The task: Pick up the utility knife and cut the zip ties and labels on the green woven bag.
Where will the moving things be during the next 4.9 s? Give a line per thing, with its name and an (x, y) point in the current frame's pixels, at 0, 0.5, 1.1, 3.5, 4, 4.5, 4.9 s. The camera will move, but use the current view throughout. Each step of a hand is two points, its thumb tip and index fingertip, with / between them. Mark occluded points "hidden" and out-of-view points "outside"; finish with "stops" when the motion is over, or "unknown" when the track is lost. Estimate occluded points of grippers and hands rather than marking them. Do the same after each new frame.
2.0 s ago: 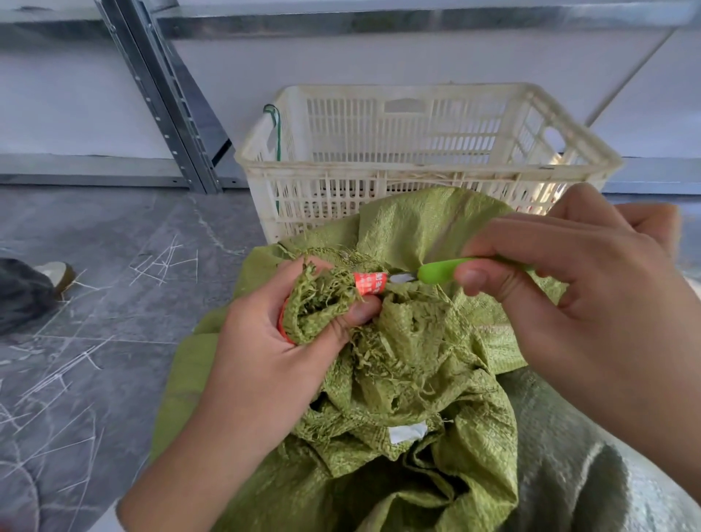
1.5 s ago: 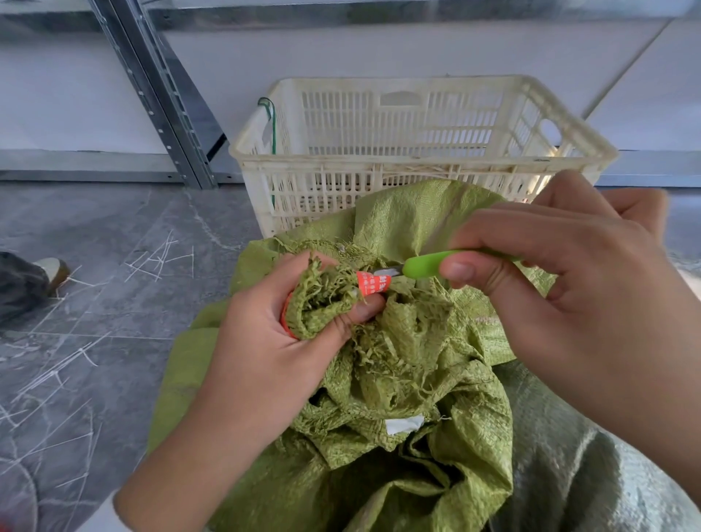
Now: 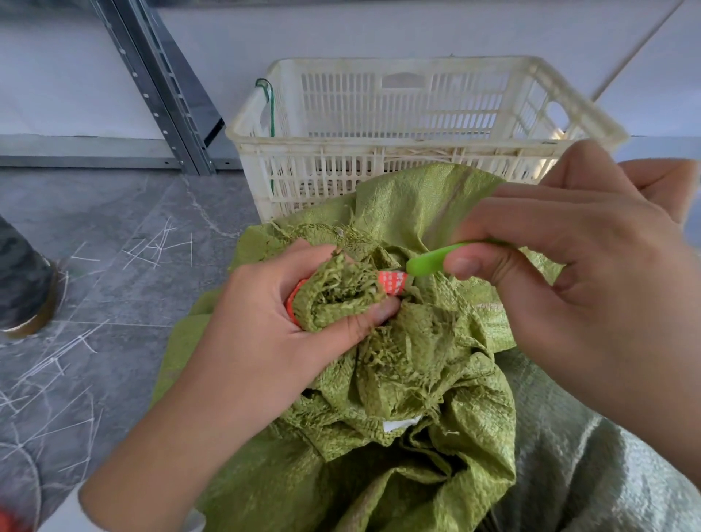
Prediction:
green utility knife: (447, 257) (461, 209) (516, 235) hidden (475, 287) (483, 292) (441, 295)
green woven bag: (361, 364) (363, 350) (371, 353) hidden (371, 355) (372, 362) (369, 370)
left hand: (398, 311)/(393, 278) (390, 303)/(365, 263) (401, 333)/(393, 240) unknown
right hand: (440, 230)/(452, 277) (457, 209)/(461, 250) (448, 269)/(457, 249) unknown

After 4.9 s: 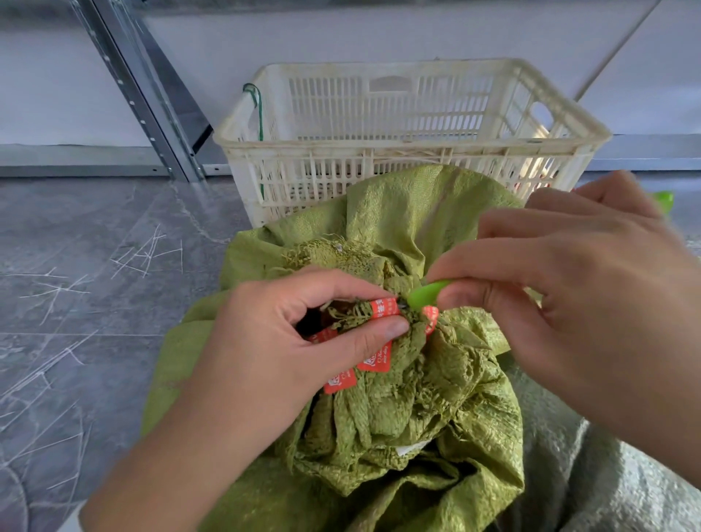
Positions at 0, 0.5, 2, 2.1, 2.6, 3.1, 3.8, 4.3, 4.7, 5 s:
green utility knife: (433, 293) (438, 255) (451, 279) (476, 263) (467, 266) (439, 278) (428, 294) (438, 275) (435, 292) (427, 300)
left hand: (410, 331)/(399, 291) (392, 296)/(392, 282) (407, 347)/(372, 274) (398, 334)/(369, 279) (396, 334)/(388, 288) (381, 314)/(373, 285) (400, 332)/(394, 315) (393, 305)/(416, 285) (399, 338)/(411, 342) (408, 338)/(418, 338)
right hand: (438, 273)/(435, 294) (433, 250)/(415, 262) (389, 303)/(392, 290) (417, 292)/(418, 260) (432, 254)/(415, 258) (438, 275)/(420, 274) (424, 285)/(406, 299) (445, 261)/(423, 276) (449, 261)/(430, 281) (432, 274)/(421, 291)

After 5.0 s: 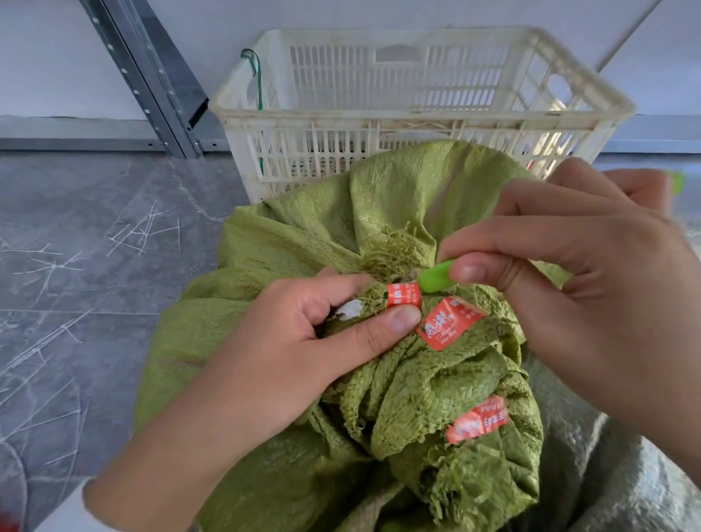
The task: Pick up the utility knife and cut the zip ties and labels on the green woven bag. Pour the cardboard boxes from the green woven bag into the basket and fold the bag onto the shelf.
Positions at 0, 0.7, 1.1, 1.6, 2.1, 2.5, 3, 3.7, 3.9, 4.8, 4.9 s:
green utility knife: (440, 276) (572, 125) (463, 292) (413, 240) (401, 271) (499, 197) (583, 519) hidden hidden hidden hidden
green woven bag: (361, 351) (365, 334) (363, 332) (365, 334) (365, 330) (353, 350) (364, 335) (365, 314) (371, 287) (375, 306) (383, 312)
left hand: (420, 316)/(430, 317) (409, 359)/(409, 357) (365, 274)/(368, 257) (338, 221)/(354, 221) (339, 245)/(357, 250) (340, 252)/(357, 247) (337, 256)/(355, 252) (339, 257)/(343, 253) (351, 267)/(355, 271) (342, 299)/(351, 292) (323, 315)/(326, 300)
right hand: (448, 246)/(433, 266) (499, 178)/(472, 178) (434, 245)/(395, 249) (416, 220)/(365, 234) (394, 282)/(367, 248) (514, 251)/(471, 205) outside/(607, 507) (349, 267)/(373, 241) (369, 275)/(382, 274) (373, 308)/(403, 294) (358, 308)/(389, 284)

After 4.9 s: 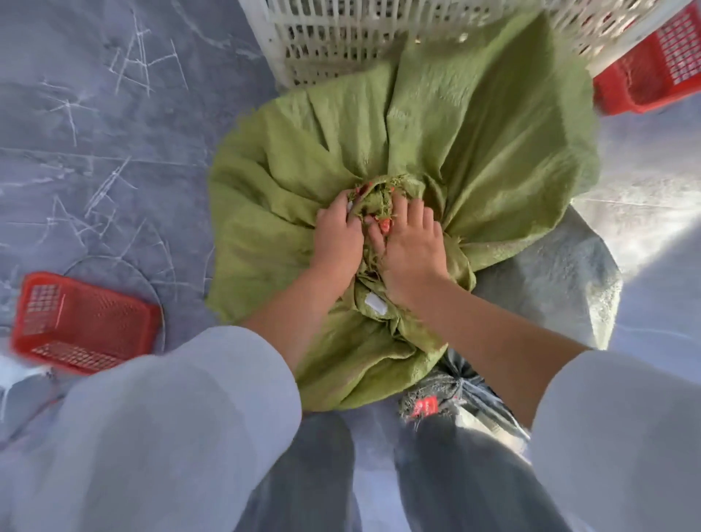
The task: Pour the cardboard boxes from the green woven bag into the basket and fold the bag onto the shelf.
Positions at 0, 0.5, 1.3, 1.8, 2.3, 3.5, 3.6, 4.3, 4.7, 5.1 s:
green woven bag: (389, 214) hidden hidden hidden hidden hidden hidden hidden hidden outside
right hand: (370, 217)/(397, 188) outside unknown

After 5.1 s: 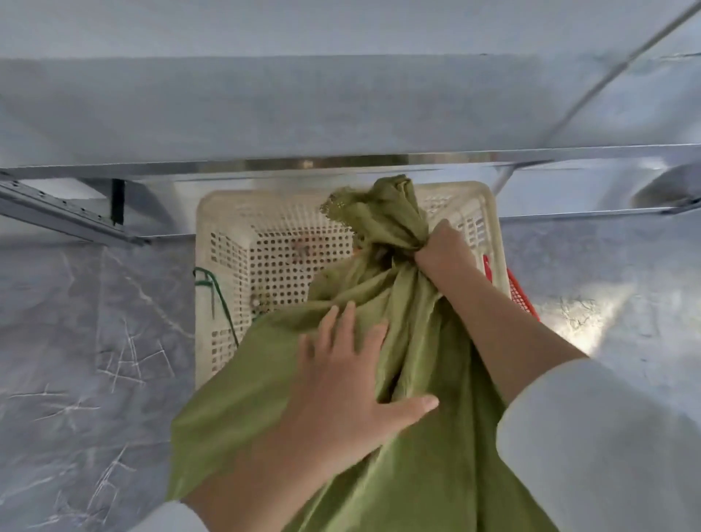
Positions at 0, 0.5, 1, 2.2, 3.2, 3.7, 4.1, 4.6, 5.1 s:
green woven bag: (378, 400) (416, 422) (440, 417) (345, 333) (392, 268) (355, 330) (344, 329) hidden (564, 290)
left hand: (439, 399)/(400, 317) (407, 350)/(400, 328) (352, 289)/(357, 287) (321, 396)/(277, 338) (360, 265)/(334, 176) (286, 358)/(284, 345) (236, 300)/(222, 291) unknown
right hand: (417, 248)/(430, 238) (396, 272)/(402, 234) (365, 491)/(374, 402) (471, 348)/(490, 282) (425, 186)/(433, 183) (460, 328)/(435, 270) (499, 248)/(503, 258) unknown

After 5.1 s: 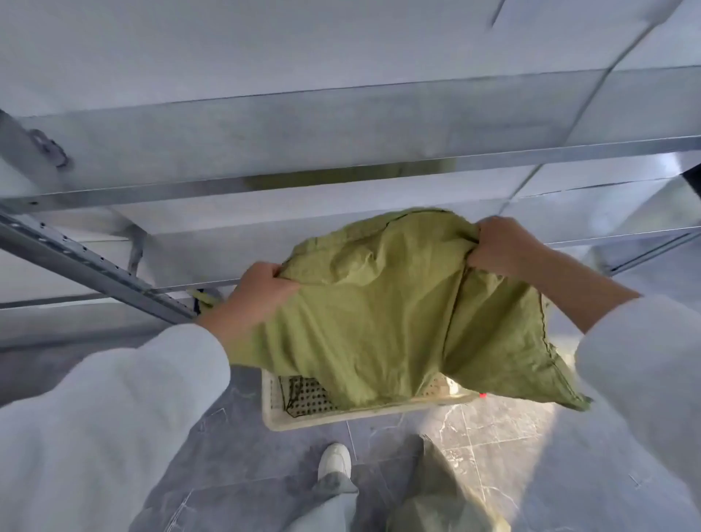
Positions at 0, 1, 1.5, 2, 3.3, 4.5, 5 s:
green woven bag: (389, 313) (389, 332) (389, 287) (408, 329) (490, 415) outside hidden
left hand: (301, 282)/(295, 292) (293, 297)/(294, 306) (287, 68)/(280, 115) (231, 115)/(247, 131) outside unknown
right hand: (479, 259)/(478, 261) (501, 298)/(498, 296) (578, 8)/outside (628, 128)/(588, 101) outside unknown

